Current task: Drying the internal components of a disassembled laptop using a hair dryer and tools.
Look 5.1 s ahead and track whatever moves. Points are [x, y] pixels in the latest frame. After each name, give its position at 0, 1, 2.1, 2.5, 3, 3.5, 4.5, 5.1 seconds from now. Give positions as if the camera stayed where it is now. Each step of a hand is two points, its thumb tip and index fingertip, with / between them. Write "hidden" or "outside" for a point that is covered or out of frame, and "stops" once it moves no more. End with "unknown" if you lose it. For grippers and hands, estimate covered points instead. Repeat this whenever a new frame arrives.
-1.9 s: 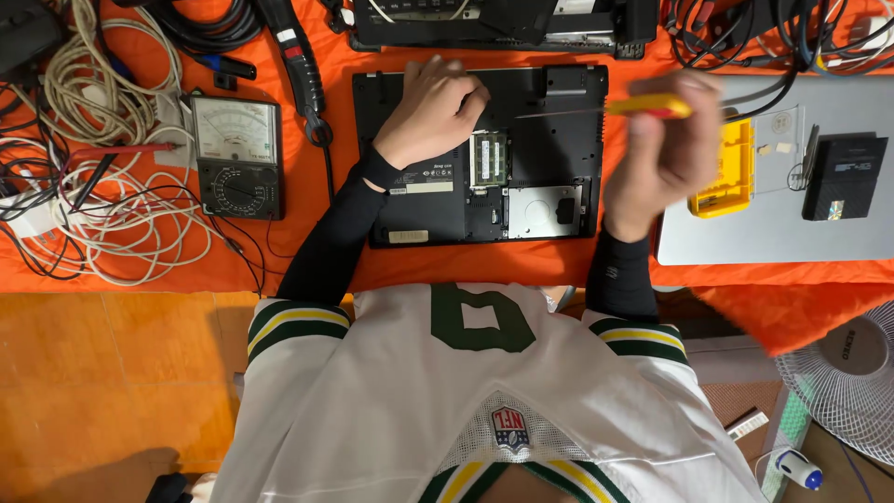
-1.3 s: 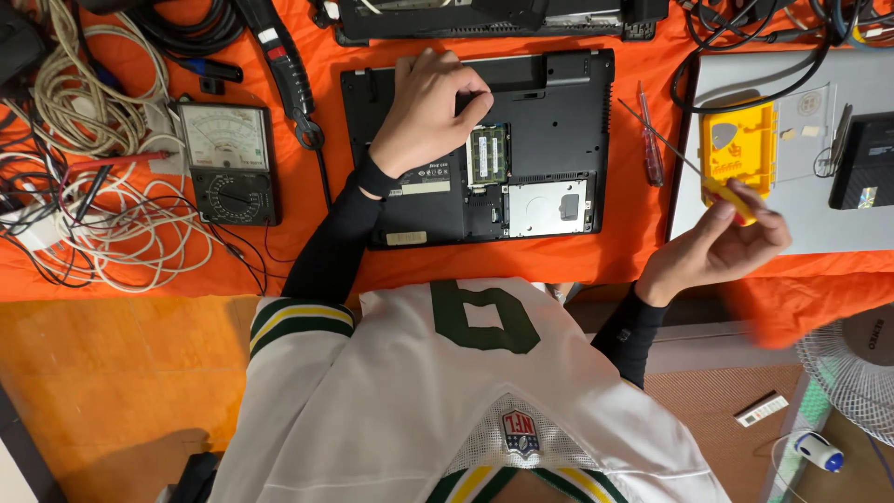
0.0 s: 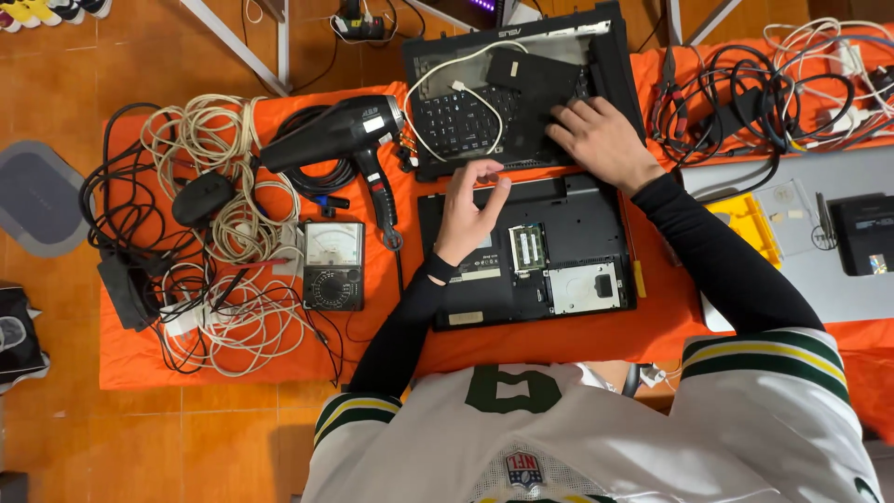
black laptop cover panel: [538, 109] [547, 137] [573, 135] [584, 217] [568, 242] stops
left hand: [508, 182]/[498, 167] [492, 164]/[491, 141] [499, 166]/[471, 122] [483, 239]/[459, 209] [490, 247]/[470, 219] [516, 261]/[495, 224] [523, 265]/[521, 226] [539, 253]/[543, 216]
right hand: [567, 137]/[557, 124] [596, 162]/[594, 149] [616, 138]/[612, 132] [632, 222]/[627, 220] [612, 250]/[615, 244] [606, 252]/[609, 244] [595, 259]/[615, 236] [593, 263]/[628, 231]

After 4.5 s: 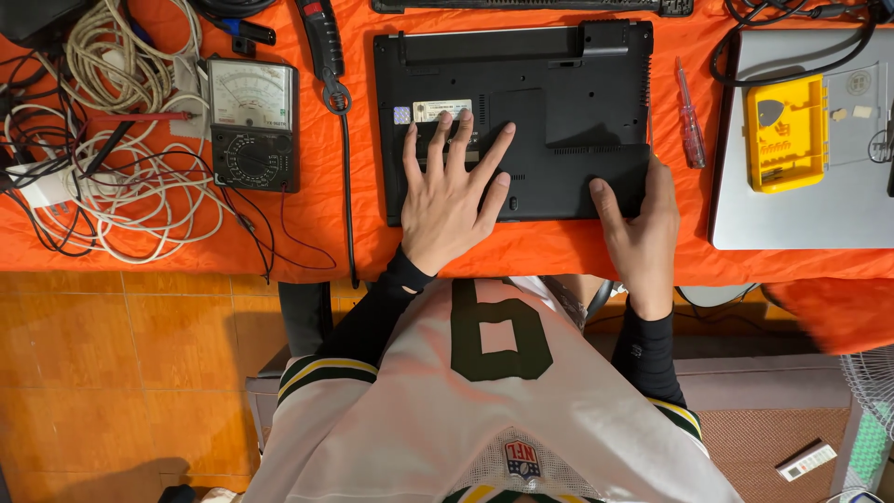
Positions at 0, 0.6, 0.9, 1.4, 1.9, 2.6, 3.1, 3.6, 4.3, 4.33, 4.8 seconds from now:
left hand: [503, 179]/[508, 125] [525, 164]/[541, 112] [532, 171]/[543, 113] [557, 222]/[555, 144] [550, 225]/[566, 153] [554, 211]/[571, 148] [561, 207]/[577, 146] [564, 212]/[573, 153] [573, 206]/[590, 154] stops
right hand: [594, 182]/[628, 153] [591, 182]/[646, 146] [591, 182]/[646, 148] [595, 189]/[649, 156] [589, 193]/[645, 154] [586, 208]/[643, 147] [597, 206]/[639, 150] [587, 217]/[630, 159] [596, 214]/[637, 158] [596, 214]/[638, 157] [597, 213]/[619, 163]

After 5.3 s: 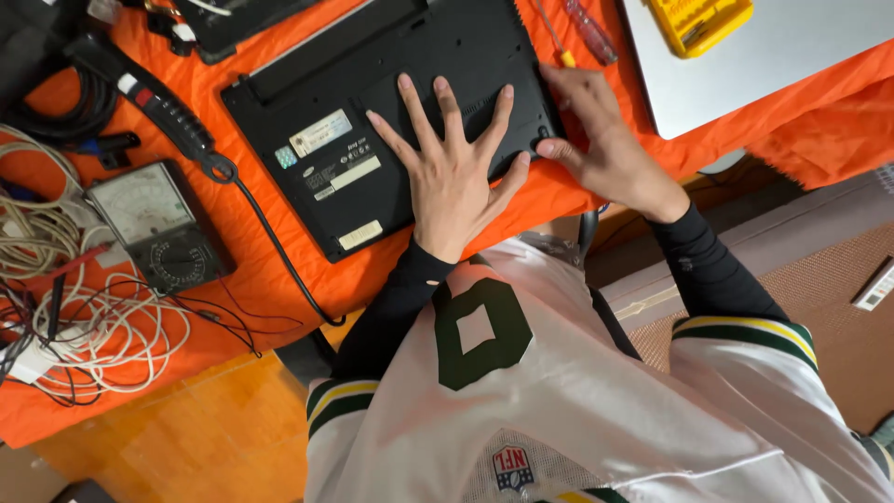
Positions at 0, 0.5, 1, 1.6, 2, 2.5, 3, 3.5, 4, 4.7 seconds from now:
black laptop cover panel: [472, 129] [455, 136] [456, 151] stops
black laptop battery: outside outside outside outside outside outside outside outside outside [272, 32]
left hand: [522, 148]/[511, 82] [507, 143]/[490, 74] [286, 71]/outside [194, 70]/outside [146, 74]/outside [122, 79]/outside [119, 80]/outside [115, 79]/outside [119, 69]/outside [180, 50]/outside
right hand: [536, 150]/[540, 66] [528, 150]/[520, 84] [419, 104]/[396, 18] [439, 29]/outside outside outside outside outside outside [342, 68]/outside

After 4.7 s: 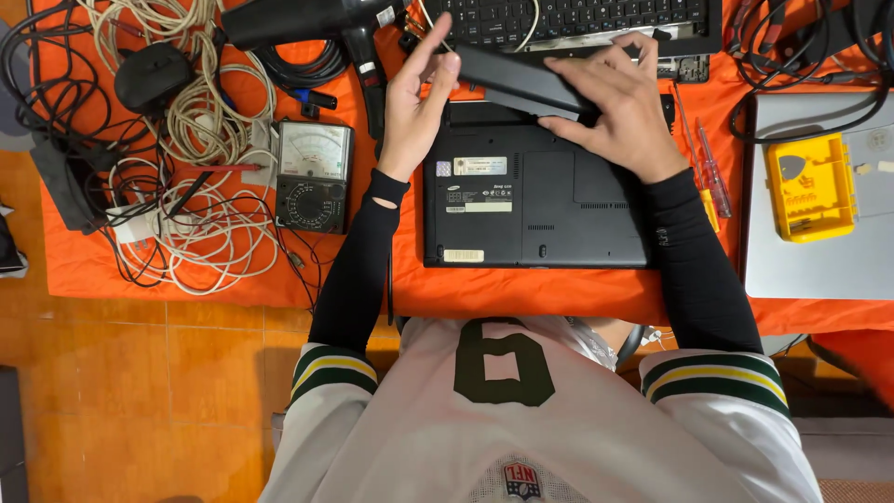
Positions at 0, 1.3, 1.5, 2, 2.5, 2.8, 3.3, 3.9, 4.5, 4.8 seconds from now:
black laptop battery: [520, 82] [533, 99] [529, 98] [531, 105] [535, 106] [539, 107] [543, 126] stops
black hair dryer: [324, 17] [324, 17] [324, 17] [324, 17] [324, 17] [324, 17] [324, 17] [324, 17] outside outside
left hand: [455, 67]/[446, 21] [468, 82]/[465, 79] [462, 75]/[462, 85] [446, 79]/[471, 85] [443, 77]/[467, 85] [444, 78]/[466, 93] [445, 74]/[468, 90] [441, 68]/[467, 80] [396, 50]/[341, 26] [384, 43]/[360, 46]
right hand: [542, 124]/[558, 66] [566, 109]/[570, 76] [573, 101]/[576, 84] [618, 75]/[609, 72] [620, 77]/[612, 73] [624, 77]/[614, 76] [628, 71]/[617, 71] [636, 58]/[622, 54] [630, 56]/[616, 54] [651, 65]/[632, 52]

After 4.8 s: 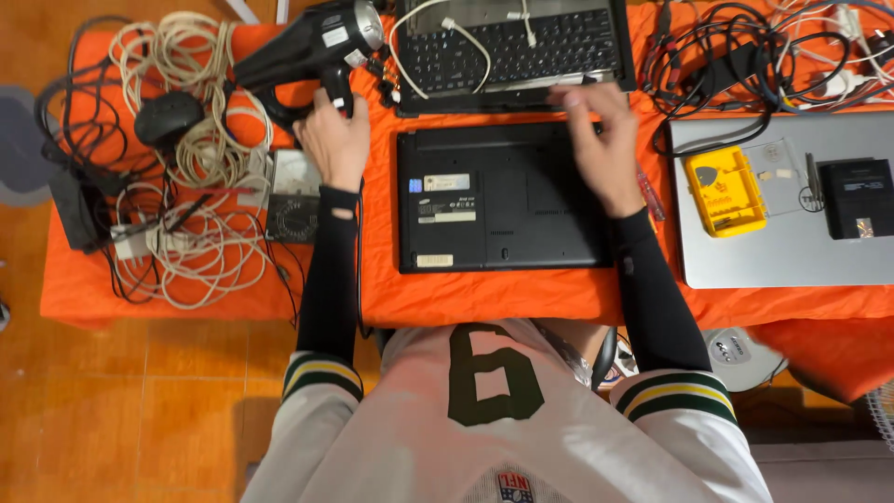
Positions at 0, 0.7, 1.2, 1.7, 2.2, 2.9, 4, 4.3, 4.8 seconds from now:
black hair dryer: [316, 47] [605, 213] [760, 283] [695, 300] [702, 240] [639, 178] [486, 150] [489, 179] [494, 200]
left hand: [359, 95]/[338, 98] [531, 313]/[518, 264] [422, 243]/[402, 216] [425, 244]/[407, 218] [422, 245]/[408, 220] [417, 242]/[408, 216] [396, 242]/[400, 215] [390, 242]/[399, 215] [388, 238]/[406, 210]
right hand: [566, 97]/[552, 90] [575, 259]/[570, 255] [704, 317]/[725, 297] [668, 333]/[671, 323] [671, 278]/[676, 269] [614, 223]/[621, 215] [494, 202]/[514, 184] [495, 227]/[509, 212] [504, 248]/[518, 242]

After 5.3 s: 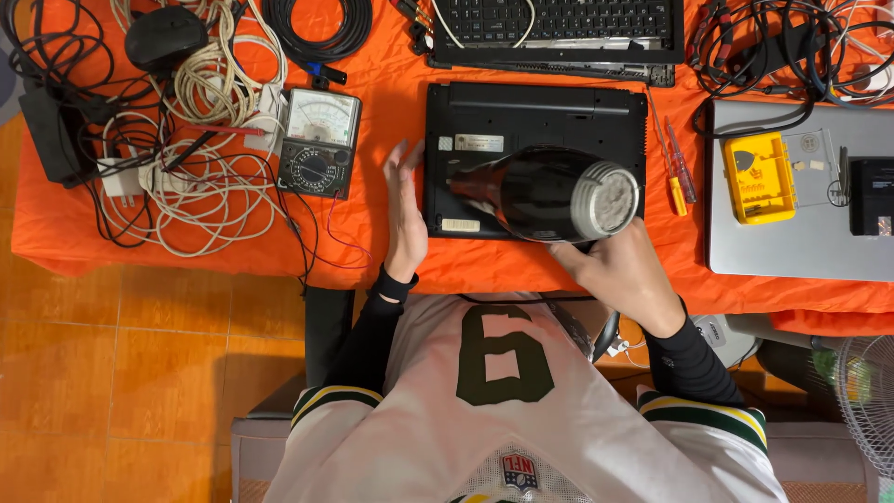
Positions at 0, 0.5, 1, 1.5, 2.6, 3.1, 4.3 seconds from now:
black hair dryer: [549, 193] [556, 208] [545, 137] [532, 88] [519, 70] [509, 73] [520, 84]
left hand: [400, 173]/[421, 143] [397, 175]/[414, 145] [396, 173]/[420, 143] [393, 173]/[412, 140] [394, 171]/[414, 139] [394, 169]/[404, 135] [395, 169]/[405, 133]
right hand: [557, 246]/[556, 219] [555, 254]/[552, 224] [542, 194]/[544, 179] [528, 147]/[549, 130] [524, 135]/[546, 101] [519, 138]/[542, 104] [530, 150]/[554, 118]

